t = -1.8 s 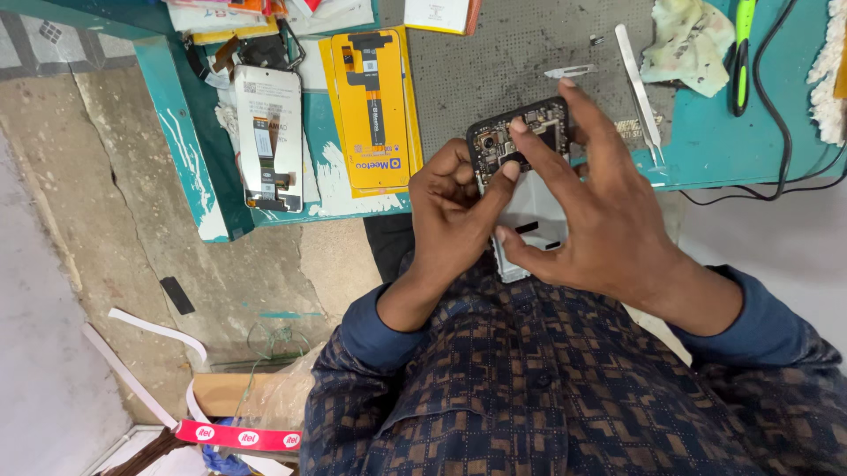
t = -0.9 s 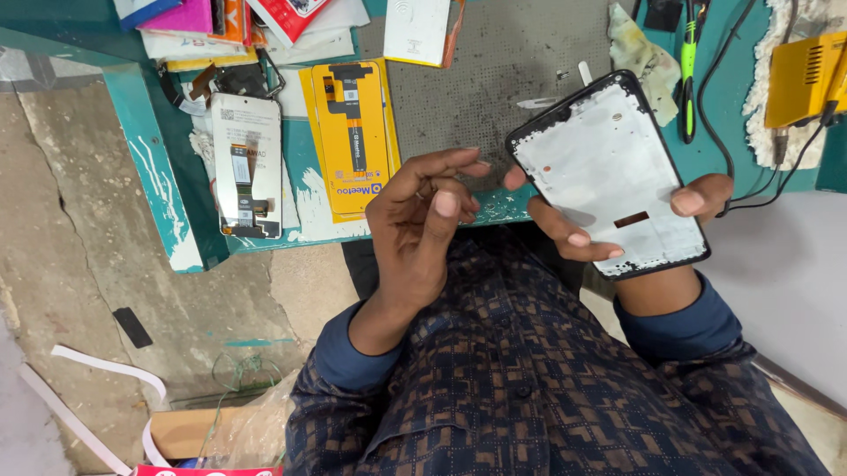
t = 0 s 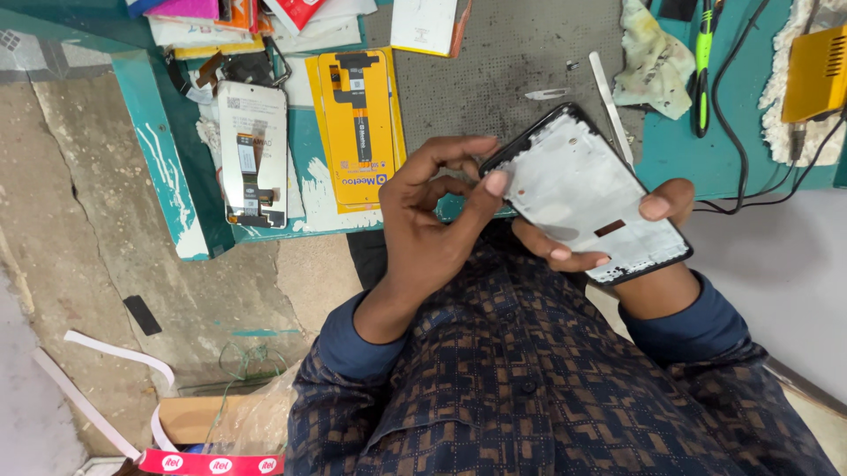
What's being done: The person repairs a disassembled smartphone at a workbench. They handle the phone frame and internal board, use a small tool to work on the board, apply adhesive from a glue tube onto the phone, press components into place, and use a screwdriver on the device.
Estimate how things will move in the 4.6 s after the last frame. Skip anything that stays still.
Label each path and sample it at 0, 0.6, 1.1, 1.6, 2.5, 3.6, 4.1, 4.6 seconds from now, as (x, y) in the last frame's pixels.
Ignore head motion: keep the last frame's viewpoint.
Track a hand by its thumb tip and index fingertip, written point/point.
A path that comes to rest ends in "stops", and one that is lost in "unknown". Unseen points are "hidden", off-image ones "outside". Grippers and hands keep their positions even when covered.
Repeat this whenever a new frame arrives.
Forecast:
phone frame with circuit board: (586, 194) (570, 207) (571, 210) (571, 214) (605, 134) (583, 157) (543, 178) (537, 214)
left hand: (500, 179)/(490, 143) (495, 180)/(494, 162) (492, 176)/(487, 142) (497, 179)/(505, 155) (473, 83)/(493, 56) (493, 124)/(487, 79) (524, 173)/(526, 149) (535, 200)/(532, 157)
right hand: (659, 213)/(537, 154) (638, 210)/(523, 176) (625, 213)/(520, 172) (627, 226)/(513, 180) (668, 145)/(564, 70) (577, 212)/(557, 94) (525, 224)/(575, 120) (543, 167)/(556, 150)

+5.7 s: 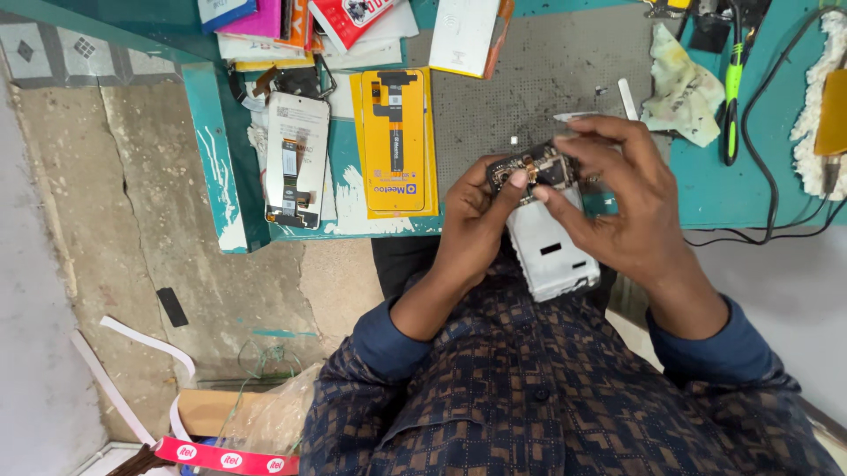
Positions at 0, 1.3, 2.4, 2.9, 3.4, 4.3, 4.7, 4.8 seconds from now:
phone frame with circuit board: (543, 222) (599, 158) (547, 131) stops
bare phone midframe: hidden hidden hidden hidden hidden (571, 209) (454, 192) (426, 197)
tiny camera holder piece: hidden hidden hidden hidden hidden (563, 129) (558, 143) (557, 146)
left hand: (522, 174)/(529, 165) (515, 149)/(514, 136) (462, 141)/(456, 134) (422, 148)/(414, 137) (373, 67)/(351, 17) (539, 207)/(535, 157) (431, 183)/(399, 143) (413, 175)/(383, 140)
right hand: (540, 192)/(559, 143) (565, 202)/(642, 145) unknown

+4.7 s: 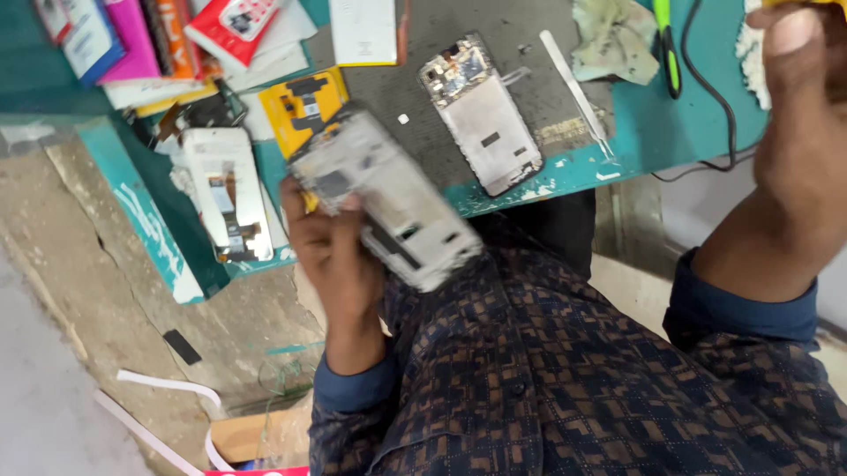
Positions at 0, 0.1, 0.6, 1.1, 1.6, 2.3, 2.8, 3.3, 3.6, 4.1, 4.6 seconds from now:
bare phone midframe: (386, 198) (359, 210) (396, 226) (473, 245) (489, 251) (486, 247) (489, 252) (490, 261) (499, 275) (502, 279) (495, 279)
metal tweezers: (576, 93) (576, 93) (570, 82) (679, 75) (632, 234) (587, 215) (599, 186) (600, 184) (594, 127) (569, 131) (623, 195)
tiny camera holder piece: (464, 132) (464, 136) (463, 153) (463, 170) (485, 176) (482, 169) (487, 177) (493, 189) (504, 208) (507, 214) (495, 212)
left hand: (357, 196)/(315, 160) (336, 191)/(298, 161) (380, 193)/(359, 164) (467, 213)/(465, 187) (487, 220)/(482, 199) (484, 213)/(482, 189) (488, 218)/(486, 197) (492, 230)/(490, 205) (505, 244)/(503, 224) (506, 250)/(504, 229) (498, 249)/(492, 224)
right hand: (761, 44)/(768, 21) (747, 59)/(759, 43) (591, 125)/(598, 105) (659, 112)/(665, 68) (565, 195)/(609, 189) (543, 190)/(576, 176) (549, 180)/(567, 168) (548, 179)/(569, 158) (566, 162)/(558, 139) (565, 159)/(543, 139) (557, 213)/(566, 192)

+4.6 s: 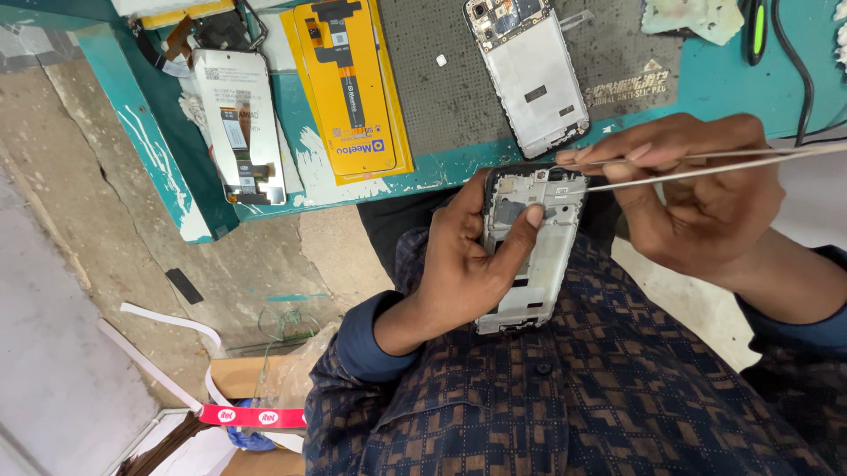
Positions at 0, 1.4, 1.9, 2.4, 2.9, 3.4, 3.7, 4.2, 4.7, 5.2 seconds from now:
bare phone midframe: (531, 249) (538, 256) (474, 220) (467, 229) (463, 229) (462, 233) (462, 233) (468, 235) (481, 240) (508, 252)
metal tweezers: (715, 164) (653, 100) (751, 45) (716, 65) (670, 90) stops
small scalpel blade: (576, 20) (576, 20) (576, 20) (576, 20) (572, 21) (572, 24) (586, 29) (617, 39) (631, 38) (559, 186)
tiny camera holder piece: (540, 175) (552, 186) (464, 145) (456, 158) (455, 159) (454, 162) (453, 162) (459, 163) (474, 170) (505, 182)
left hand: (538, 216)/(535, 188) (548, 224)/(547, 194) (475, 180)/(465, 161) (466, 191)/(458, 170) (462, 193)/(455, 166) (462, 196)/(454, 170) (462, 196)/(454, 170) (467, 197)/(461, 174) (483, 206)/(474, 183) (511, 218)/(498, 192)
right hand: (618, 180)/(641, 156) (634, 134)/(609, 108) (708, 95)/(727, 67) (587, 36)/(597, 15) (592, 22)/(596, 10) (590, 27)/(596, 15) (597, 41)/(605, 20) (626, 59)/(617, 29) (620, 46)/(626, 32) (583, 194)/(599, 184)

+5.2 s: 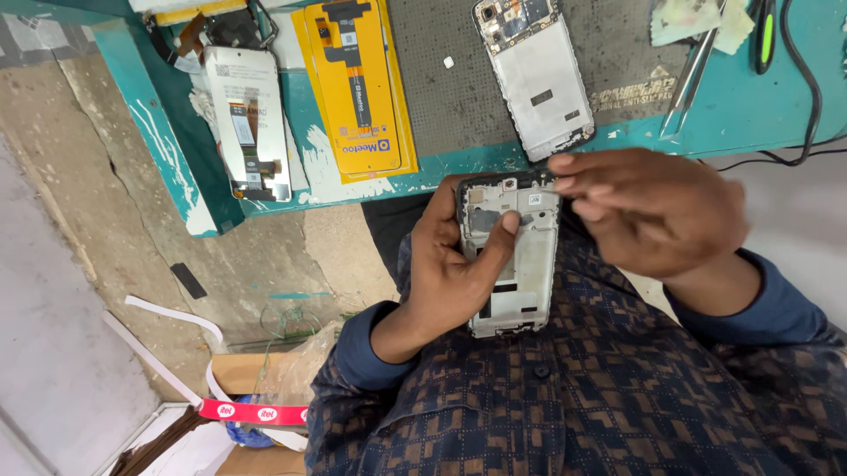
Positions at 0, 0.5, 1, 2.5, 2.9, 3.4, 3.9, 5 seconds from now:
bare phone midframe: (510, 254) (510, 257) (510, 258) (524, 261) (526, 260) (522, 256) (517, 246) (523, 234)
small scalpel blade: (562, 189) (545, 193) (543, 195) (550, 169) (547, 156) (540, 158) (602, 68) (650, 31)
tiny camera holder piece: (508, 184) (512, 185) (512, 186) (529, 193) (530, 191) (523, 191) (514, 183) (522, 172)
left hand: (514, 220)/(502, 194) (517, 223)/(505, 195) (517, 223)/(506, 194) (530, 229)/(517, 192) (532, 225)/(523, 195) (537, 204)/(518, 197) (527, 196)/(512, 190) (531, 204)/(515, 170)
right hand: (586, 197)/(602, 187) (549, 192)/(562, 183) (543, 208)/(551, 192) (579, 175)/(568, 154) (559, 158)/(552, 144) (556, 160)/(550, 139) (629, 84)/(620, 69) (525, 187)/(544, 168)

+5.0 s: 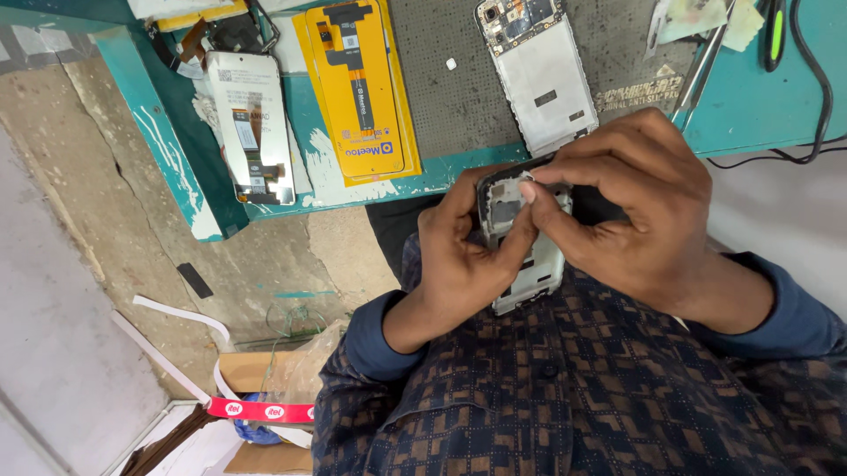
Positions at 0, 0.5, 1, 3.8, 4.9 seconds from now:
tiny camera holder piece: (525, 177) (530, 183) (547, 179) (602, 90) outside
left hand: (535, 208)/(519, 174) (538, 212)/(522, 177) (544, 216)/(534, 191) outside (506, 70)/(513, 5)
right hand: (529, 191)/(548, 173) (537, 211)/(541, 177) (555, 198)/(550, 175) (613, 92)/(612, 82) outside

